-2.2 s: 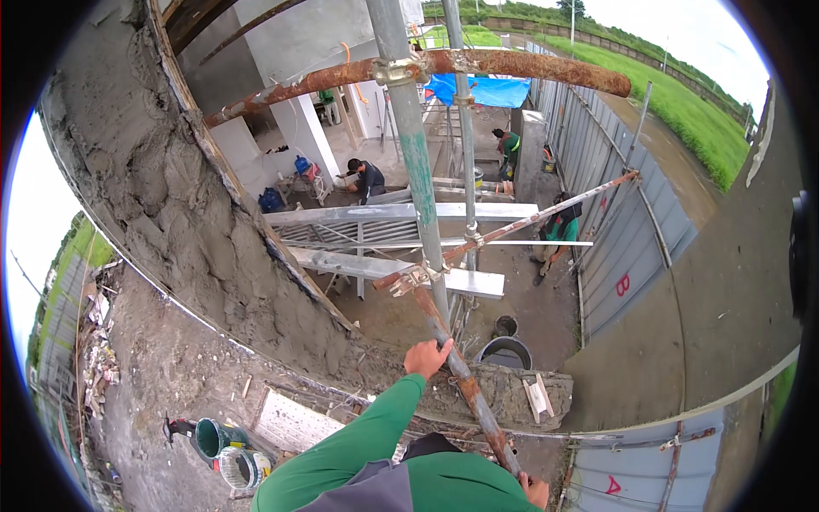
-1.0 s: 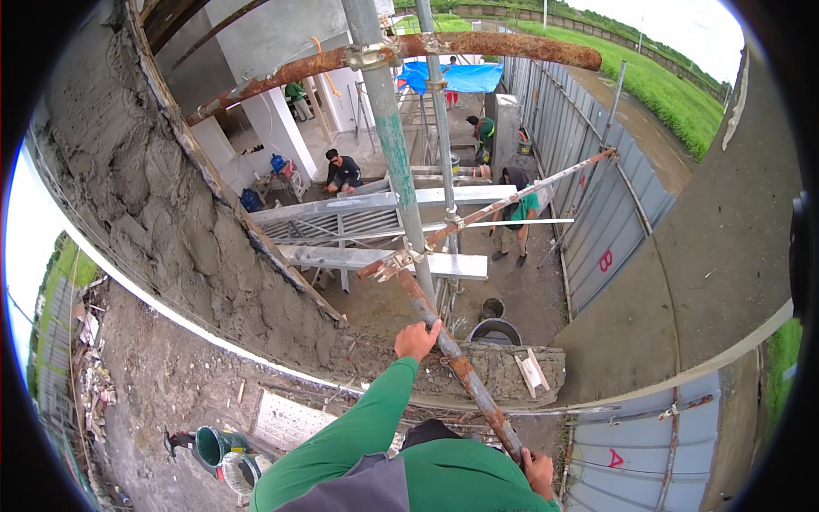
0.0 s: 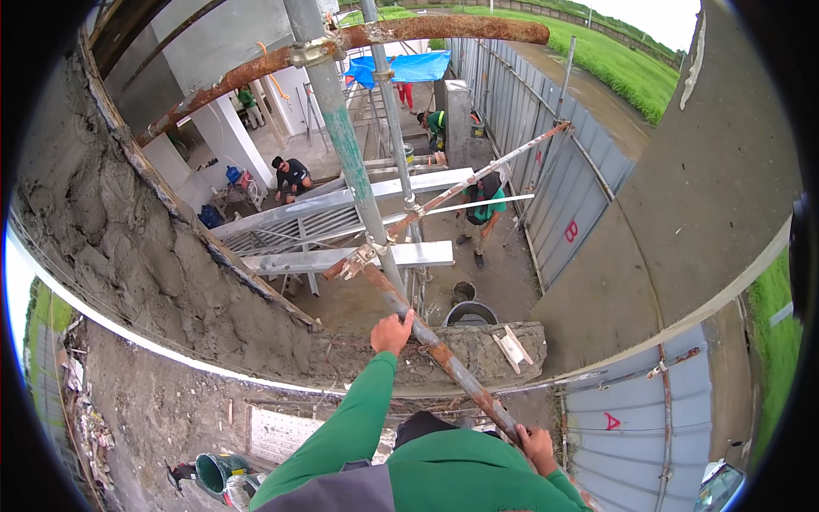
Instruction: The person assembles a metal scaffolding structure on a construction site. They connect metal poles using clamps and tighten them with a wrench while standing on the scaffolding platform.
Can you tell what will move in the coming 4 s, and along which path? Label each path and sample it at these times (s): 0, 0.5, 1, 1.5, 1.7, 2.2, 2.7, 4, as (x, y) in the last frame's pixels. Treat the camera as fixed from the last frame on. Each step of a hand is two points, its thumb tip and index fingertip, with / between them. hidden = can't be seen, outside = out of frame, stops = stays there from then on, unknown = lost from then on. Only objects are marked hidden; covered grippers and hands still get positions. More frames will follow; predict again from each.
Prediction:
left hand: (412, 313)/(397, 325) (413, 311)/(400, 324) (414, 312)/(403, 326) (417, 313)/(407, 326) (418, 313)/(407, 326) (408, 313)/(398, 324) (361, 448)/(357, 454) (393, 329)/(385, 336)
right hand: (517, 427)/(524, 434) (521, 425)/(527, 431) (523, 425)/(531, 430) (500, 426)/(520, 418) (493, 420)/(514, 407) (455, 383)/(464, 362) stops

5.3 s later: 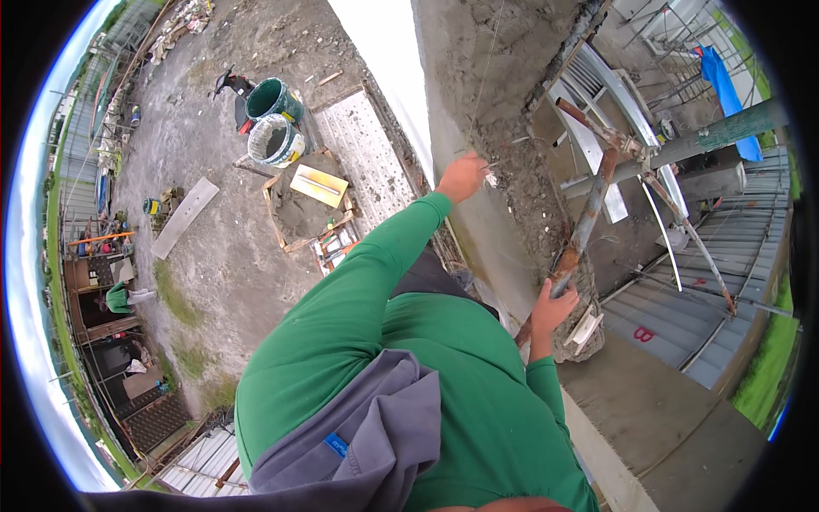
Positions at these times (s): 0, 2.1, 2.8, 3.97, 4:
left hand: (487, 172)/(485, 168) (306, 199)/(309, 206) (387, 235)/(385, 238) unknown

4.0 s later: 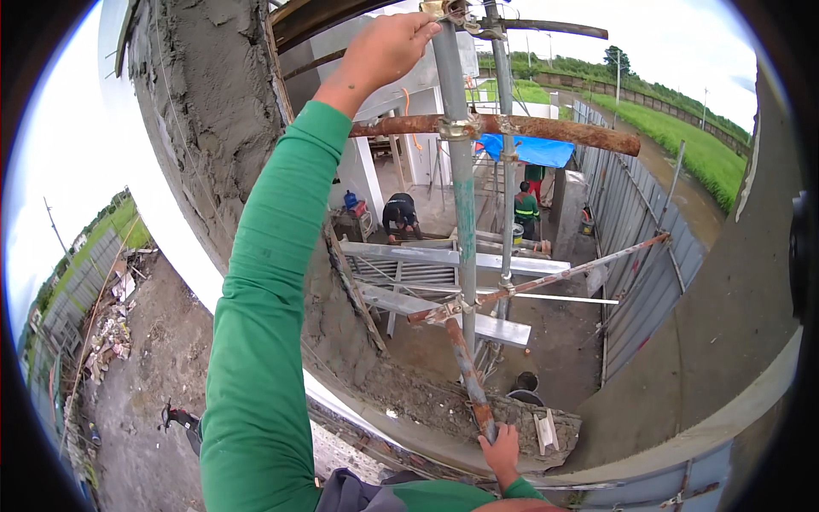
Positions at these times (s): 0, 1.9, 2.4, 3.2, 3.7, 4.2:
bent piece of tie wire: (443, 18) hidden hidden hidden outside outside

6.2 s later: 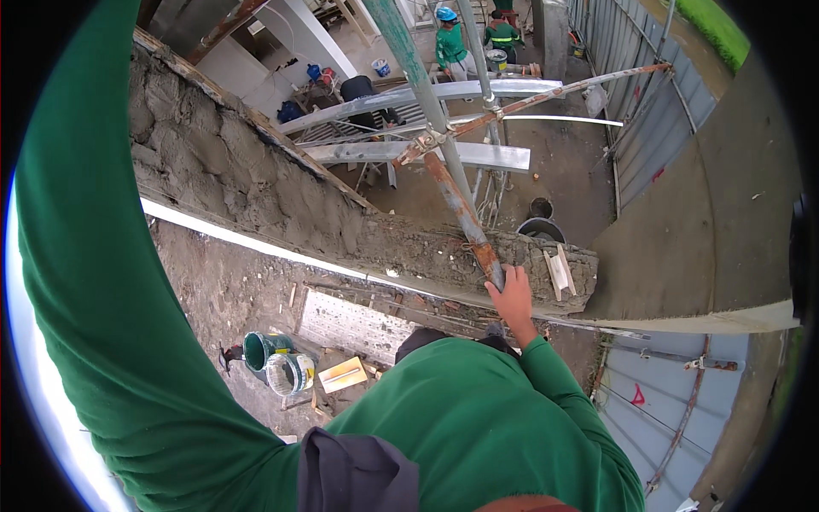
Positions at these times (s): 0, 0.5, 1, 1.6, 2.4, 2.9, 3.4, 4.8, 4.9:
small metal wrench: hidden hidden hidden hidden hidden (583, 383) (552, 405) (514, 393) (504, 380)
right hand: (490, 286)/(505, 268) (491, 287)/(506, 269) (498, 288)/(514, 271) (491, 288)/(509, 270) (484, 302)/(498, 296) (516, 403)/(519, 415) (550, 403)/(539, 413) (503, 406)/(499, 413) (504, 400)/(501, 406)

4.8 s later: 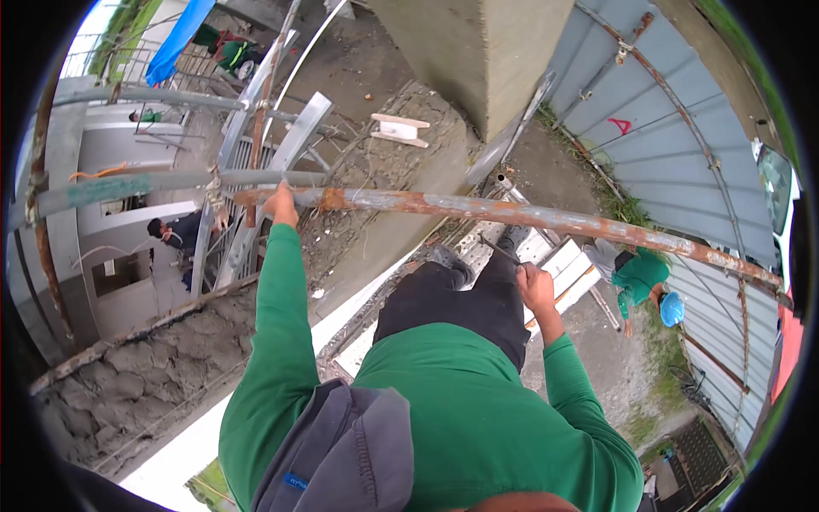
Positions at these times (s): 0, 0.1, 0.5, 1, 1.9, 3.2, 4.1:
small metal wrench: (502, 251) (473, 256) (421, 216) (362, 229) (316, 222) (285, 144) (358, 165)
left hand: (282, 179)/(275, 198) (304, 163)/(286, 186) (295, 192)/(285, 199) (373, 241)/(366, 235) (340, 226)/(337, 219) (246, 183)/(226, 181) (238, 190)/(230, 192)
right hand: (520, 267)/(525, 275) (507, 264)/(514, 270) (443, 192)/(450, 203) (376, 198)/(387, 212) (380, 204)/(385, 201) (288, 152)/(296, 151) (371, 170)/(388, 172)

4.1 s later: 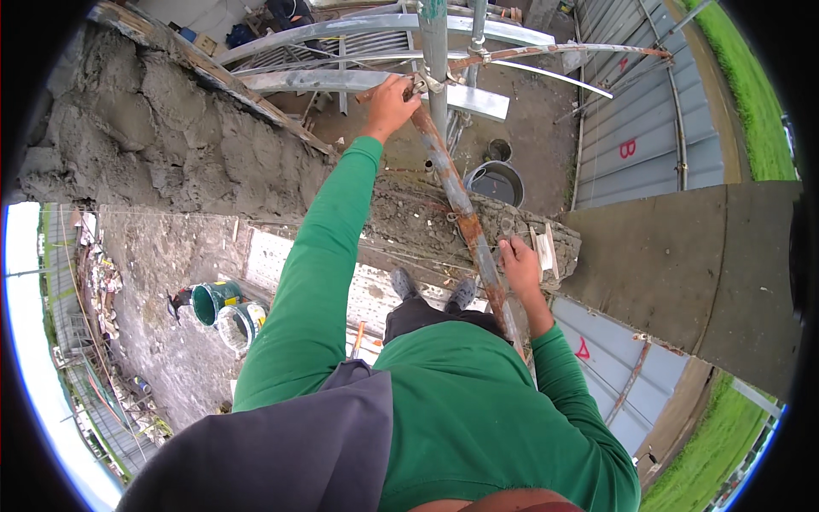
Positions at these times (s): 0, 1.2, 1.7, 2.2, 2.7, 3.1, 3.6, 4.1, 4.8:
small metal wrench: (507, 233) (459, 86) (458, 95) (461, 88) (457, 81) (461, 82) (474, 81) (464, 86) (468, 86)
left hand: (417, 97)/(410, 87) (446, 99)/(422, 88) (441, 102)/(421, 84) (440, 91)/(414, 71) (442, 90)/(417, 74) (443, 89)/(415, 78) (444, 89)/(418, 76) stops
right hand: (502, 240)/(505, 253) (463, 97)/(460, 85) (461, 106)/(458, 91) (458, 95)/(458, 83) (461, 88)/(472, 97) (465, 94)/(470, 97) (476, 93)/(480, 91) (460, 100)/(462, 90) (468, 93)/(472, 94)

